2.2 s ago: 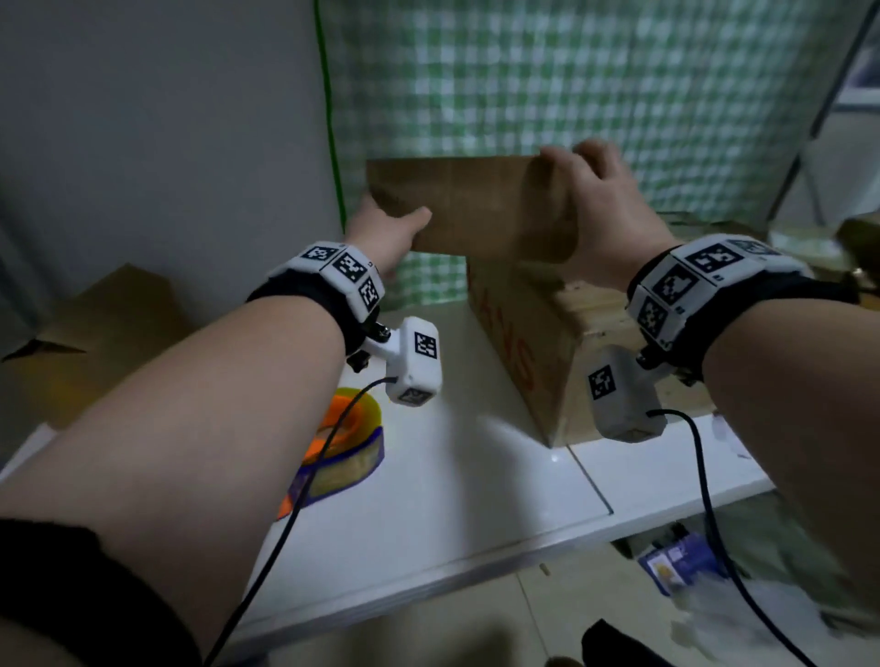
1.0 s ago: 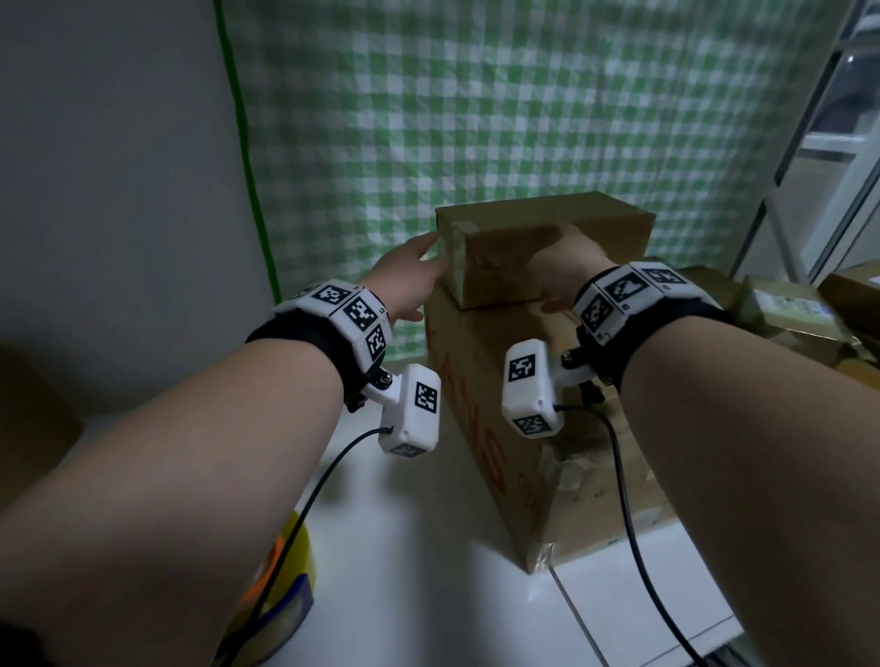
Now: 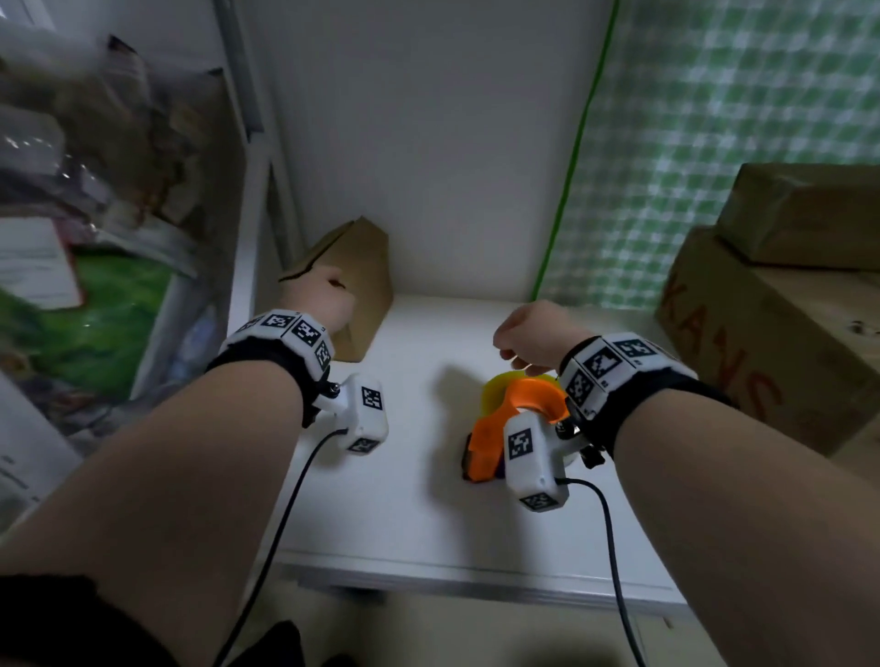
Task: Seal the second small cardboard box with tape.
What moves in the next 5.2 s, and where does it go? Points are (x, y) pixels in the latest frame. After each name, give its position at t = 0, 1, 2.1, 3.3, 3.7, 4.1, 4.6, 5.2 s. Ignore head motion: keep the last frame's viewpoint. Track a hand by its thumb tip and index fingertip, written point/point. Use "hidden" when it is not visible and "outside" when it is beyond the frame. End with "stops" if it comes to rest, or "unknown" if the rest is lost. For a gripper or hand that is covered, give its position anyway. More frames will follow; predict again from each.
small cardboard box with 4006 label: (349, 282) (439, 322) (473, 387) (496, 419) (505, 422) (502, 419) (503, 419) (552, 449)
orange and blue tape dispenser: (506, 424) (525, 432) (687, 559) (687, 559) (687, 559) (733, 519) (760, 510) hidden
left hand: (343, 294)/(346, 275) (403, 324)/(411, 307) (420, 345)/(409, 296) (530, 397)/(508, 351) (559, 467)/(543, 359) (544, 459)/(539, 353) (546, 461)/(541, 355) (604, 487)/(569, 366)
right hand: (503, 339)/(498, 350) (533, 466)/(532, 420) (539, 367)/(546, 344) (566, 390)/(567, 348) (600, 372)/(589, 354) (634, 477)/(654, 475) (640, 433)/(669, 445) (699, 255)/(698, 307)

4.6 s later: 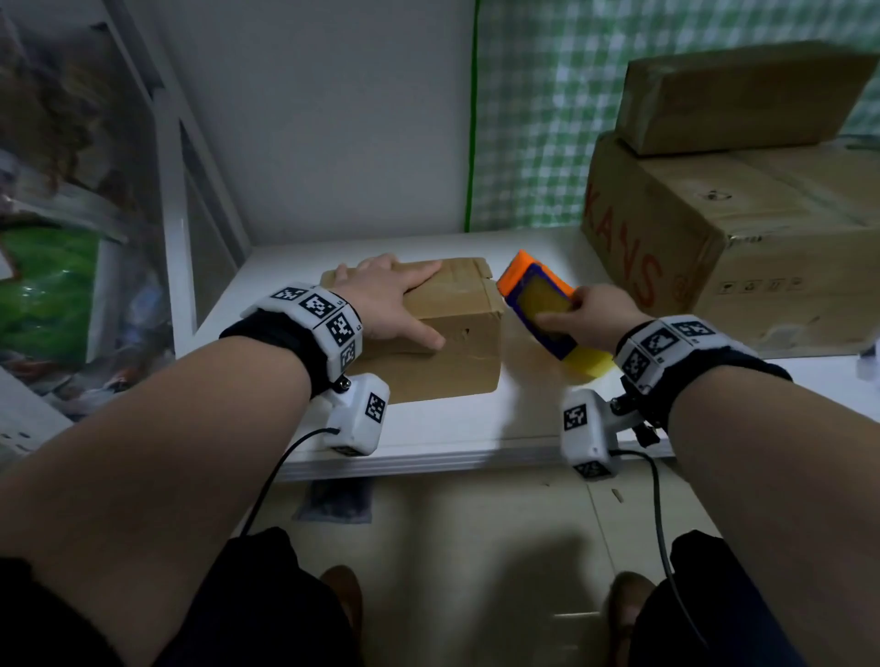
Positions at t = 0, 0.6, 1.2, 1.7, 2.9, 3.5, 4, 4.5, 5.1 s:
small cardboard box with 4006 label: (433, 330) (475, 348) (452, 350) stops
orange and blue tape dispenser: (553, 314) (501, 195) (424, 239) (426, 242) (409, 247) (358, 280) (203, 333) (178, 345) (181, 356)
left hand: (447, 342)/(442, 258) (492, 352)/(466, 263) (449, 337)/(420, 267) (373, 200)/(399, 212) (338, 258)/(338, 251) (327, 283)/(326, 282) (324, 305)/(323, 308) (344, 324)/(342, 334) (346, 321)/(342, 337)
right hand: (535, 314)/(563, 321) (518, 127)/(534, 179) (492, 157)/(495, 203) (499, 163)/(495, 196) (460, 161)/(479, 197) (441, 173)/(425, 180) (385, 201)/(422, 222) (380, 209)/(418, 230) (373, 218)/(412, 225)

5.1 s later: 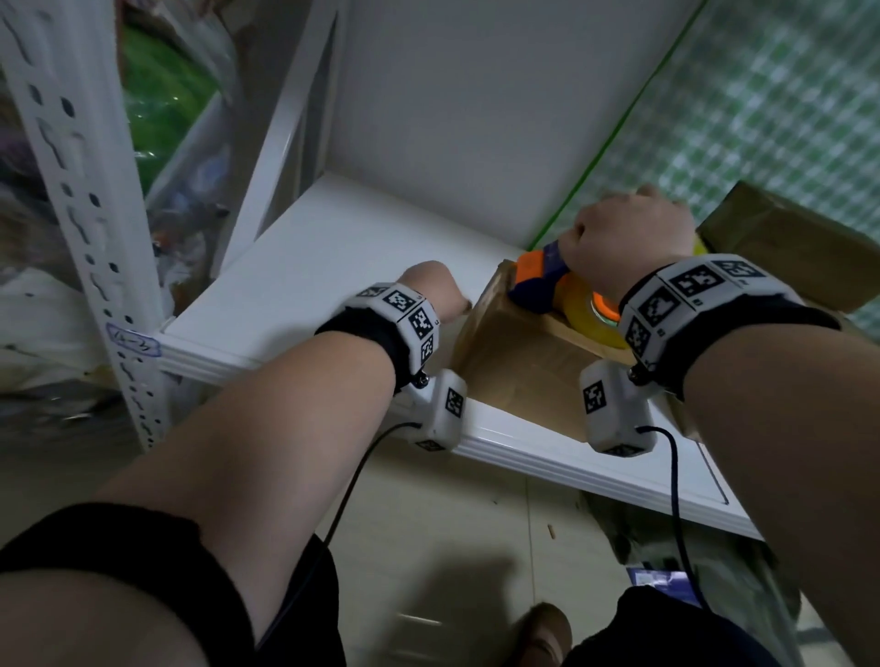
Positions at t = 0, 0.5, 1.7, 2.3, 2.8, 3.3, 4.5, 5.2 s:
small cardboard box with 4006 label: (533, 355) (534, 358) (526, 360) (533, 359) (549, 363) (523, 352) (514, 326) (524, 324)
orange and blue tape dispenser: (580, 292) (576, 292) (635, 281) (704, 303) (742, 321) (709, 305) (688, 342) (670, 363)
left hand: (469, 293)/(454, 305) (515, 252)/(511, 293) (566, 327)/(523, 269) (548, 317)/(522, 271) (589, 366)/(574, 304) (522, 344)/(537, 288) (537, 330)/(555, 266) (597, 355)/(562, 304)
right hand: (574, 218)/(590, 238) (573, 217)/(592, 239) (637, 209)/(652, 240) (708, 234)/(705, 268) (737, 247)/(749, 282) (717, 236)/(691, 273) (699, 270)/(678, 309) (702, 310)/(669, 335)

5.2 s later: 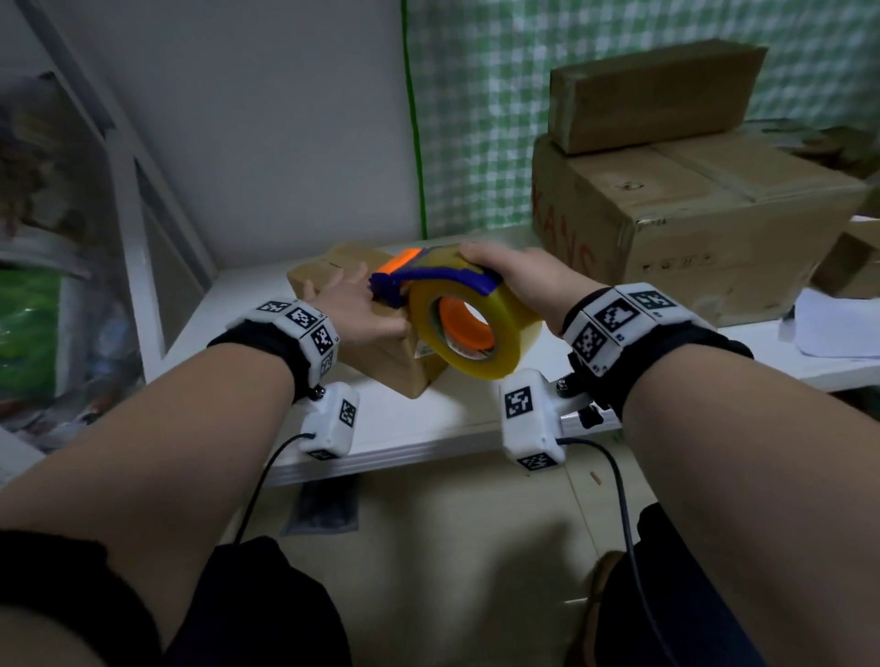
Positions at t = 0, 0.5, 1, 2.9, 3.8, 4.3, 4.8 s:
small cardboard box with 4006 label: (378, 327) (379, 324) (384, 324) (375, 307) (394, 317) (390, 314) (395, 326)
orange and blue tape dispenser: (459, 309) (501, 342) (500, 355) (509, 352) (486, 352) stops
left hand: (419, 329)/(401, 292) (410, 335)/(401, 270) (407, 347)/(437, 270) (423, 308)/(437, 255) (433, 305)/(443, 272) (426, 330)/(422, 277) (414, 352)/(408, 288)
right hand: (457, 248)/(467, 279) (495, 288)/(503, 322) (507, 301)/(505, 337) (497, 289)/(510, 306) (449, 321)/(478, 286) (413, 317)/(424, 277) (410, 333)/(425, 302)

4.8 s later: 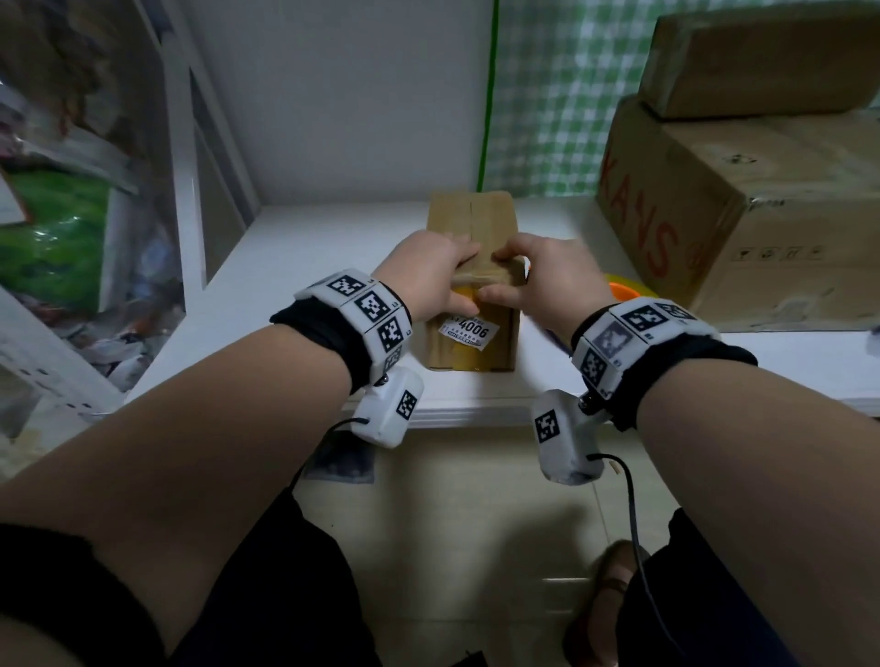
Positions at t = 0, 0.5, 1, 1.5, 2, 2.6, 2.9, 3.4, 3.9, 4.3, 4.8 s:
orange and blue tape dispenser: (622, 292) (622, 292) (622, 292) (580, 317) (590, 312) (611, 225) (582, 185) (543, 187) (538, 189) (584, 215) (587, 237)
left hand: (478, 313)/(477, 243) (500, 263)/(491, 239) (499, 230)/(480, 224) (508, 283)/(487, 233) (502, 304)/(494, 232) (510, 240)/(482, 217) (440, 113)/(457, 171) (417, 151)/(420, 166) (392, 183)/(410, 185) (365, 221)/(375, 218) (388, 253)/(387, 274)
right hand: (478, 292)/(496, 260) (496, 256)/(506, 232) (493, 260)/(499, 257) (557, 280)/(584, 274) (579, 339)/(599, 325) (631, 180)/(634, 206) (605, 115)/(591, 155) (560, 117)/(553, 161) (533, 95)/(526, 151) (561, 130)/(561, 178) (537, 163)/(562, 198)

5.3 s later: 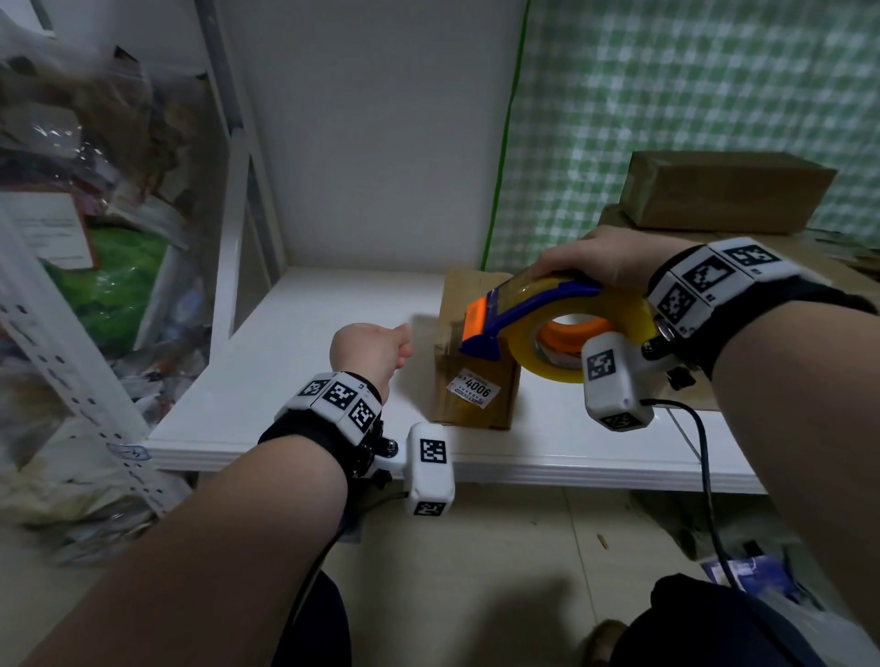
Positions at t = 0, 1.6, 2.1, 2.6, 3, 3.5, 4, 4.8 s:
small cardboard box with 4006 label: (474, 358) (474, 358) (467, 352) (469, 351) (471, 354) (466, 348) (465, 342) (446, 331)
orange and blue tape dispenser: (561, 322) hidden hidden (525, 327) (526, 336) (542, 343) (595, 337) (538, 352)
left hand: (405, 326)/(406, 343) (425, 364)/(423, 387) (402, 321)/(465, 341) (473, 383)/(468, 327) (452, 358)/(470, 329) (442, 349)/(462, 328) (442, 354)/(458, 312) (436, 364)/(456, 302)

